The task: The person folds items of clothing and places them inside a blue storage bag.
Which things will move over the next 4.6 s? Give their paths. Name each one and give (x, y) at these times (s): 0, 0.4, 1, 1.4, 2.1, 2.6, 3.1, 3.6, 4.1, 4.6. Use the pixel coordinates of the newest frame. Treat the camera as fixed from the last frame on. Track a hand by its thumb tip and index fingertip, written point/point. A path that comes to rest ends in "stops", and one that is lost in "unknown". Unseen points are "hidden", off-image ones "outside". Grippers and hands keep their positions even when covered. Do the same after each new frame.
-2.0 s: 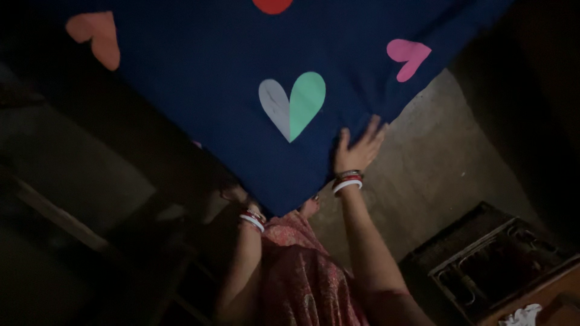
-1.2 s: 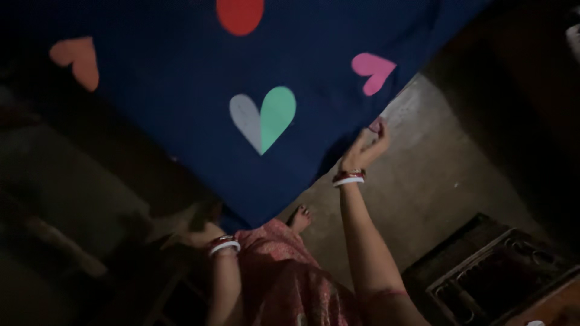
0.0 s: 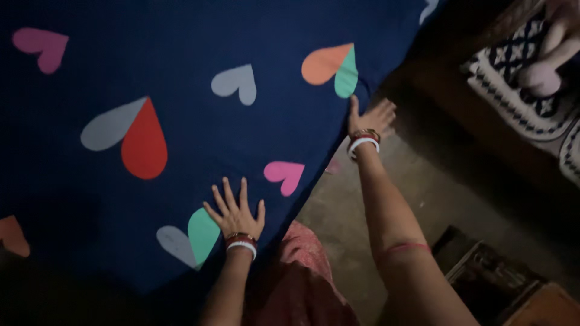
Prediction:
left hand: (260, 202)/(241, 180) (331, 110)/(316, 78) (323, 130)/(344, 100) (329, 118)/(312, 95) (332, 170)/(343, 161) unknown
right hand: (346, 102)/(381, 92) (330, 54)/(357, 20) (369, 37)/(400, 52) (379, 68)/(407, 50) outside outside outside outside outside outside

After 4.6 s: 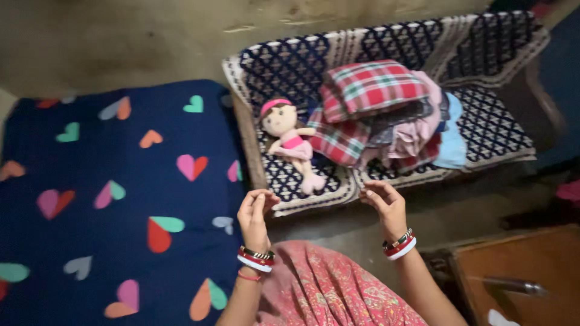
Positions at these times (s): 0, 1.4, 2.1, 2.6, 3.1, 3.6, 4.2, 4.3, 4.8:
red plaid cushion: (376, 88) (376, 88) (376, 88) (387, 95) (351, 129) (324, 190) (255, 275) (239, 289) (211, 311)
red plaid cushion: (332, 102) (332, 102) (332, 102) (332, 102) (372, 101) (362, 115) (331, 146) (304, 161) (238, 176)
left hand: (261, 195)/(269, 195) (384, 130)/(390, 132) (358, 116)/(354, 113) (383, 99)/(376, 109) (374, 134)/(365, 130) (337, 204)/(335, 203) (270, 312)/(261, 307) outside/(246, 325) outside
right hand: (369, 192)/(367, 185) (473, 159)/(470, 153) (459, 127)/(456, 123) (487, 116)/(481, 114) (433, 99)/(427, 102) (400, 115)/(401, 119) (351, 147)/(342, 144) (331, 153)/(323, 151) (242, 179)/(235, 182)

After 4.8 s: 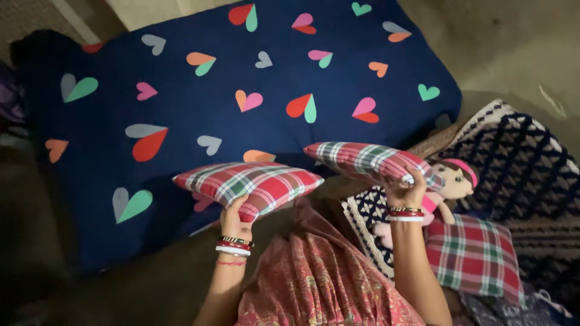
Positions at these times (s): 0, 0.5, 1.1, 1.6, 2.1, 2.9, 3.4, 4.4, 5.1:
red plaid cushion: (249, 186) (276, 129) (267, 113) stops
red plaid cushion: (373, 164) (365, 100) (333, 99) stops
red plaid cushion: (473, 256) (473, 256) (473, 256) (473, 256) (473, 256) (473, 256) (485, 284) (499, 276) (319, 139)
left hand: (244, 197)/(238, 190) (265, 131)/(265, 124) (293, 133)/(295, 129) (336, 138)/(343, 140) (374, 191)/(376, 195) (507, 309)/(510, 315) (495, 311)/(500, 316) (435, 261)/(426, 258) (309, 152)/(313, 148)
right hand: (410, 166)/(401, 161) (394, 96)/(390, 89) (358, 149)/(354, 148) (404, 186)/(408, 182) (452, 283)/(455, 280) outside (477, 315)/(465, 309) (521, 312)/(519, 311) (380, 194)/(377, 191)

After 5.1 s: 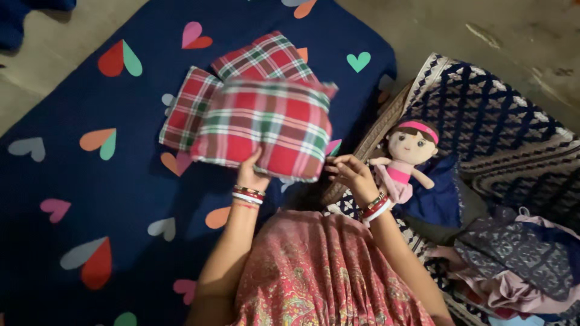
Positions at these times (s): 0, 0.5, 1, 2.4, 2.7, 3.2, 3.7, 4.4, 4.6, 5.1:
red plaid cushion: (265, 127) (185, 127) stops
light pink garment: (517, 292) (517, 292) (517, 292) (517, 292) (539, 270) (505, 260) (470, 251) (416, 293) (439, 320) outside
navy patterned cover with white piping: (521, 252) (521, 252) (521, 252) (499, 253) (498, 244) (474, 234) (435, 204) stops
left hand: (258, 149)/(262, 142) (287, 150)/(283, 143) (366, 180)/(373, 175) (501, 256)/(501, 255) (502, 261)/(502, 260) (497, 260)/(497, 260) (498, 246)/(502, 258) (494, 295)/(496, 296) (492, 287)/(492, 285) (539, 301)/(537, 295)
right hand: (343, 165)/(339, 163) (350, 171)/(347, 168) (416, 227)/(413, 223) (514, 275)/(524, 280) (506, 258)/(520, 254) (494, 279)/(500, 275) (513, 287)/(512, 304) (463, 309)/(460, 298) outside outside

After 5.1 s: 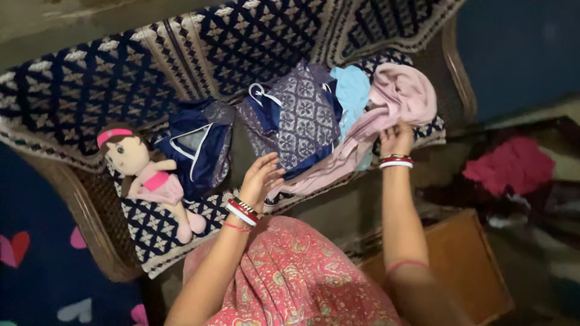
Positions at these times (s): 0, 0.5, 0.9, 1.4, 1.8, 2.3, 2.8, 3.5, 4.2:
light pink garment: (385, 113) (371, 122) stops
purple and navy patterned fabric cover: (295, 118) (303, 120) (306, 132) (281, 145) (276, 138) (254, 164) (211, 191) outside outside
left hand: (272, 165)/(275, 155) (273, 161)/(273, 151) (282, 163)/(269, 146) (240, 170)/(217, 162) (247, 167)/(246, 163) (245, 185)/(231, 178) (201, 214)/(180, 206) (106, 320)/(90, 304) outside
right hand: (401, 120)/(399, 116) (320, 135)/(324, 130) (292, 190)/(282, 181) (322, 124)/(320, 114) (281, 188)/(272, 184) (319, 142)/(318, 136) (281, 196)/(277, 185) (121, 312)/(114, 311) outside

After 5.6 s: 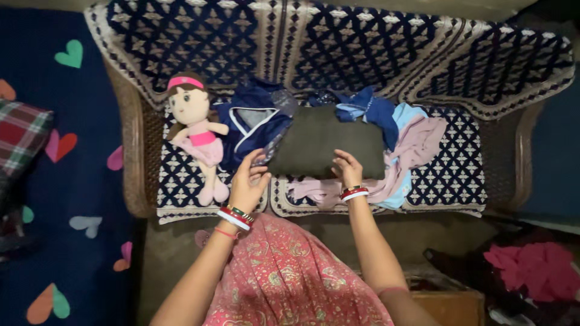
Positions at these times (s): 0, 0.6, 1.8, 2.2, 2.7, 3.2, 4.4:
blue cloth with white mandala print: (370, 110) (373, 117) (341, 158) (216, 180) (79, 118) (40, 116) (40, 116)
left hand: (269, 176)/(260, 151) (317, 168)/(310, 146) (303, 199)/(285, 150) (183, 190)/(169, 165) (16, 212)/outside (41, 209)/(23, 195) (279, 165)/(278, 152)
right hand: (338, 161)/(337, 152) (367, 129)/(370, 117) (313, 189)/(324, 207) (182, 197)/(174, 165) (13, 120)/(11, 109) (94, 172)/(91, 146) (357, 164)/(370, 167)

